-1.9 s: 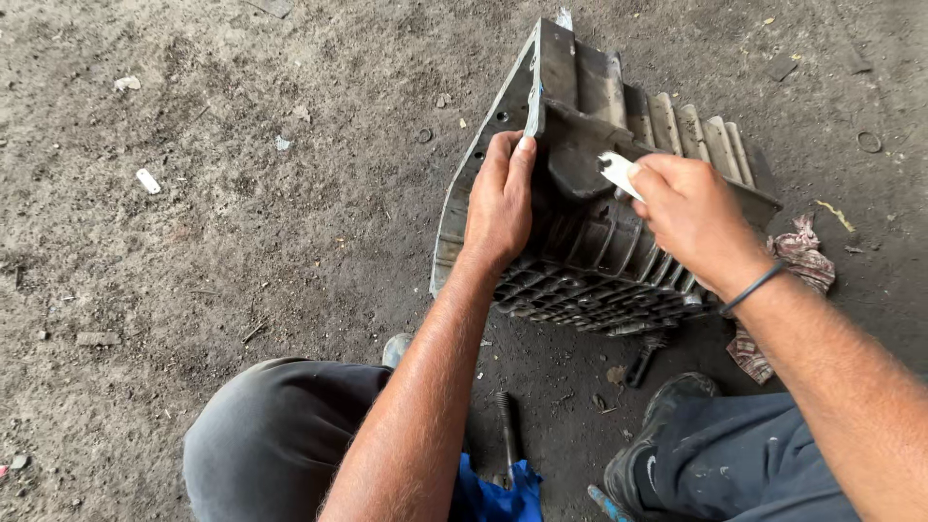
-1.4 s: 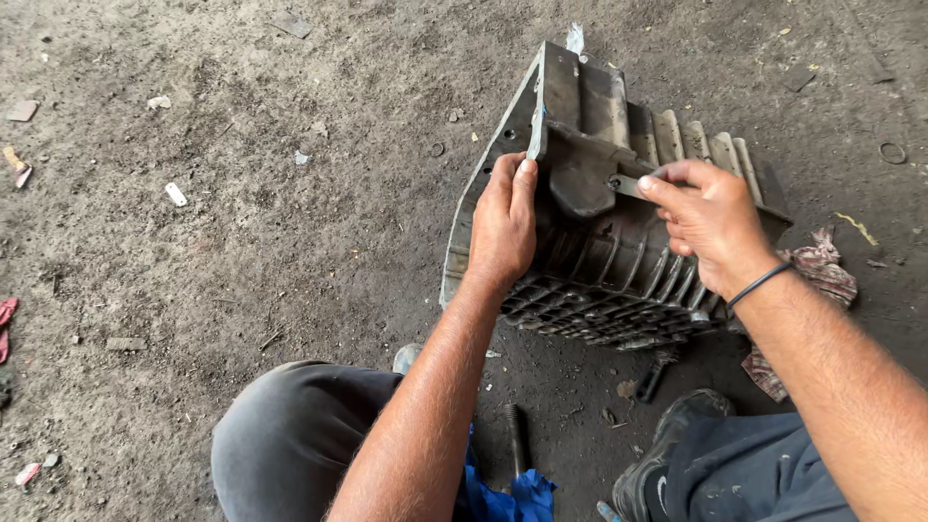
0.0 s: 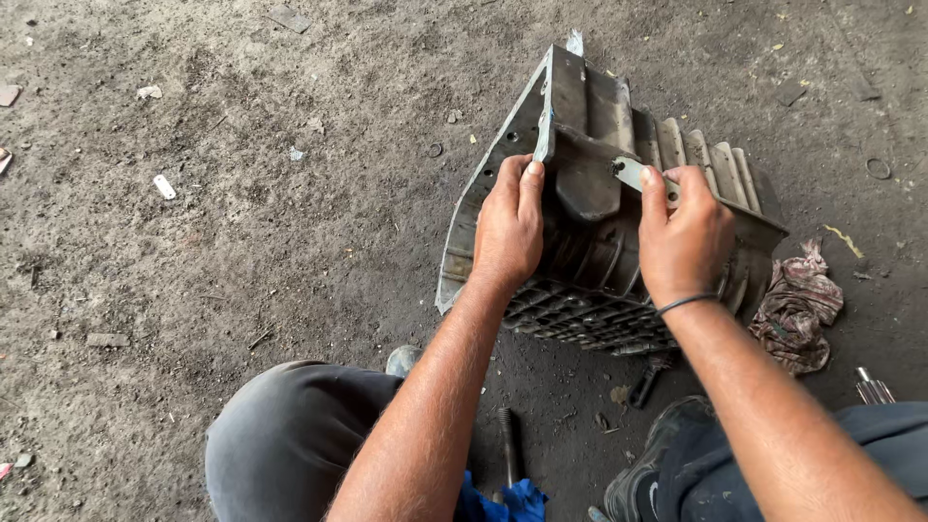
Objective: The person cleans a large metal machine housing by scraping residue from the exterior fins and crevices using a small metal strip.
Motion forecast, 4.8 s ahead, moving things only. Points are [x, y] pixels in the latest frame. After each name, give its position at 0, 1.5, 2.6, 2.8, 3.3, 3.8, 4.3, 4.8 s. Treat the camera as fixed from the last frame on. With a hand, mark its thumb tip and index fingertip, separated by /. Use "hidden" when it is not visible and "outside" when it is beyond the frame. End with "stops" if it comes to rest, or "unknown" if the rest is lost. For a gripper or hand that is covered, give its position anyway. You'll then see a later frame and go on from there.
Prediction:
small flat metal strip: [638, 177] [606, 210] [588, 205] [584, 193] [576, 186] [655, 184] [638, 179] [620, 183]
right hand: [645, 170]/[661, 178] [641, 240]/[625, 212] [642, 234]/[603, 193] [635, 225]/[596, 191] [627, 220]/[587, 179] [674, 190]/[656, 184] [644, 181]/[645, 165] [630, 190]/[628, 193]

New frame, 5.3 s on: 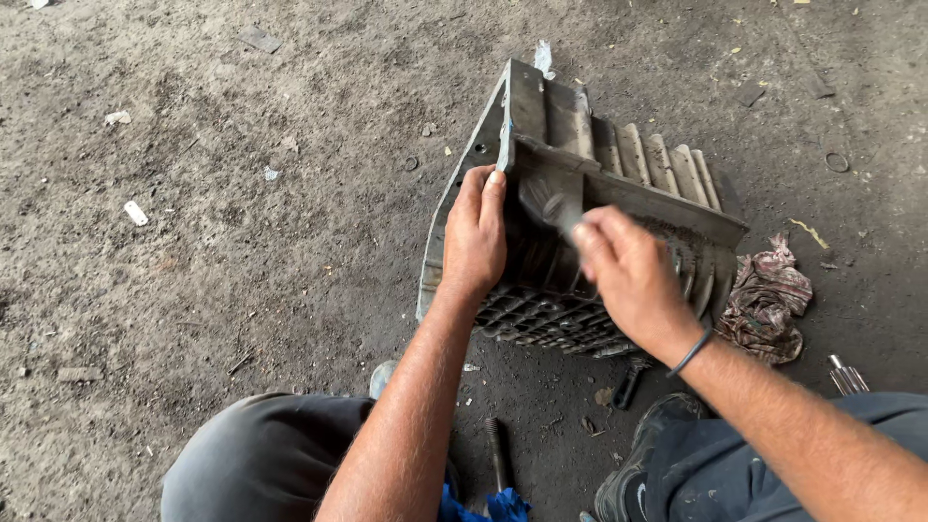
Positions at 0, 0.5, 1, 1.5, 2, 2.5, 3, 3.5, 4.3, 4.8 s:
small flat metal strip: [567, 219] [592, 180] [583, 178] [551, 201] [604, 184] [566, 201] [542, 166] [554, 205] [553, 213] [556, 215]
right hand: [574, 239]/[571, 247] [608, 193]/[605, 183] [599, 180]/[604, 172] [570, 210]/[567, 191] [612, 191]/[618, 180] [586, 202]/[580, 191] [563, 179]/[558, 165] [575, 215]/[567, 199] [584, 219]/[562, 194] [587, 225]/[569, 202]

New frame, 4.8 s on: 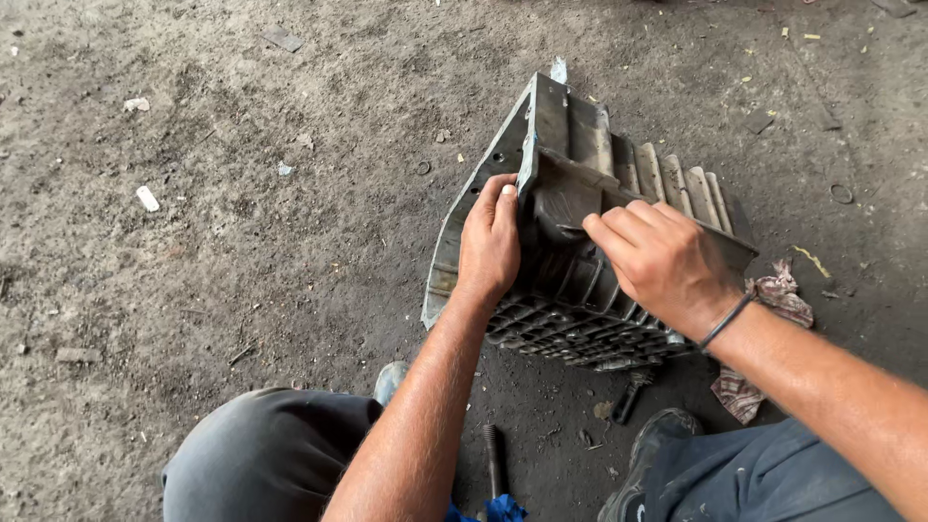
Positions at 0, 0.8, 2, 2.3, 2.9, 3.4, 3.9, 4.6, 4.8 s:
small flat metal strip: [576, 229] [581, 221] [717, 205] [688, 216] [747, 218] [697, 211] [731, 186] [766, 275] [717, 247]
large finned metal housing: [583, 232] [584, 233] [597, 239] [599, 243] [605, 242] [604, 246] stops
right hand: [606, 241]/[589, 218] [611, 237]/[597, 211] [719, 228]/[720, 209] [698, 237]/[699, 220] [759, 218]/[761, 216] [717, 209]/[709, 202] [756, 209]/[754, 184] [776, 273]/[789, 272] [733, 252]/[722, 250]

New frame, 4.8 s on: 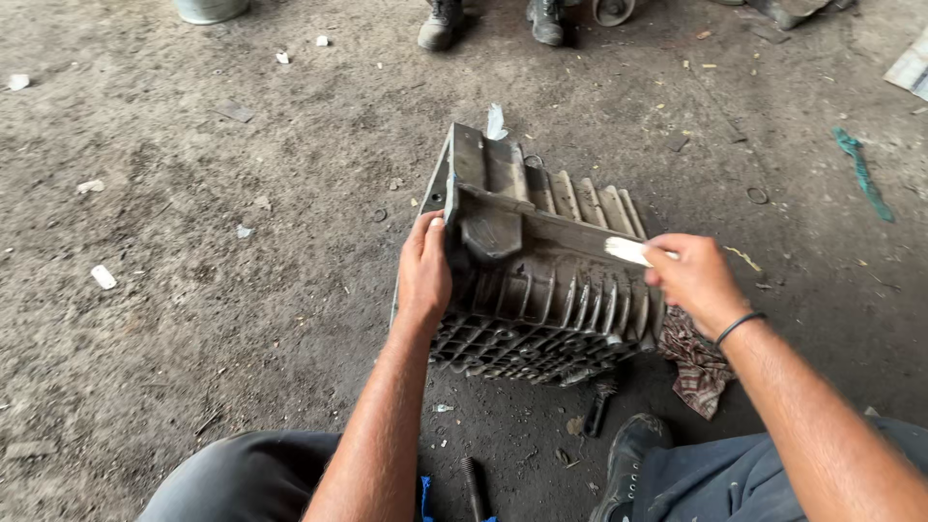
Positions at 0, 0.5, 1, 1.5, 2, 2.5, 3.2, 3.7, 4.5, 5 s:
small flat metal strip: [632, 251] [536, 255] [530, 243] [518, 253] [488, 266] [476, 253] [472, 242] [461, 253] [456, 242] [475, 218]
large finned metal housing: [528, 265] [517, 265] [517, 261] [517, 263] [516, 264] [511, 260] stops
right hand: [644, 254]/[638, 253] [552, 257]/[546, 259] [540, 242]/[539, 235] [525, 253]/[522, 245] [493, 274]/[497, 255] [482, 258]/[483, 239] [471, 236]/[473, 226] [462, 269]/[461, 237] [456, 250]/[459, 229] [485, 217]/[479, 200]

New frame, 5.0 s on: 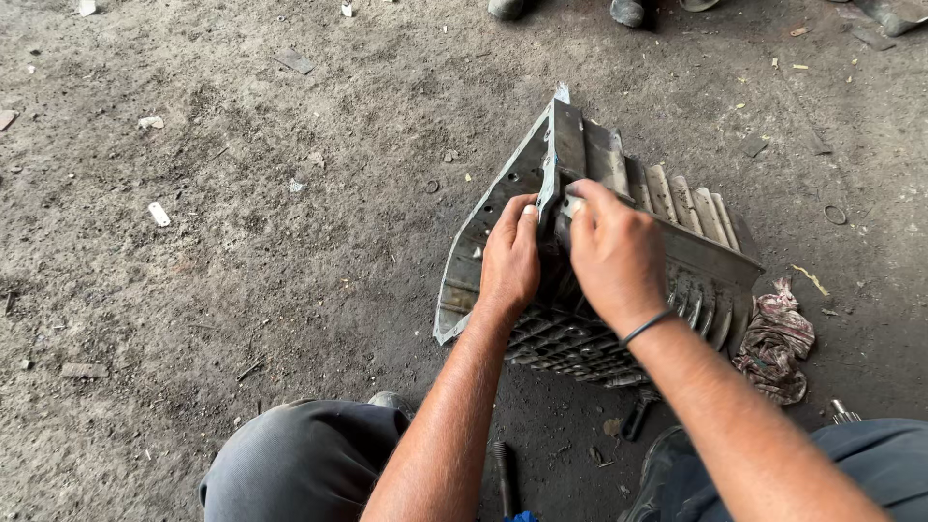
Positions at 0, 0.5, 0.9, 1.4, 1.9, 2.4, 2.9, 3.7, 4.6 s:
small flat metal strip: [571, 207] [579, 263] [582, 293] [559, 290] [555, 300] [564, 301] [580, 272] [578, 259] [597, 273]
right hand: [585, 207]/[578, 189] [584, 264]/[577, 241] [575, 294]/[582, 272] [553, 289]/[556, 296] [562, 302]/[560, 316] [554, 298]/[560, 312] [587, 269]/[580, 284] [576, 272]/[586, 287] [600, 279]/[596, 290]

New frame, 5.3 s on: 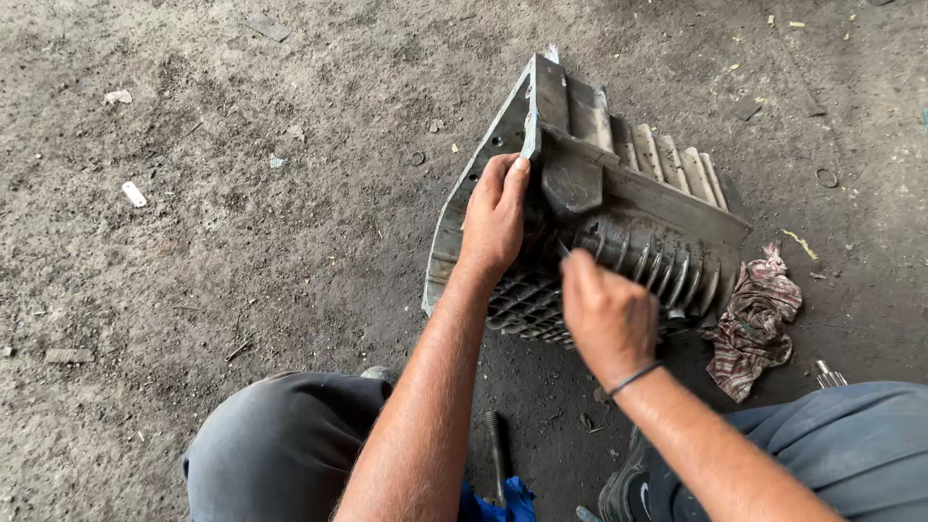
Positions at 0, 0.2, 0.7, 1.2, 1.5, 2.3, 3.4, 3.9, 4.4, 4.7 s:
small flat metal strip: [564, 248] [569, 246] [576, 266] [559, 270] [581, 236] [600, 231] [618, 217] [603, 234] [593, 237] [650, 221]
right hand: [569, 261]/[573, 273] [581, 260]/[580, 271] [579, 278]/[585, 279] [561, 277]/[572, 289] [584, 250]/[597, 259] [597, 244]/[599, 255] [627, 226]/[626, 246] [604, 242]/[610, 245] [593, 240]/[591, 244] [657, 222]/[655, 242]

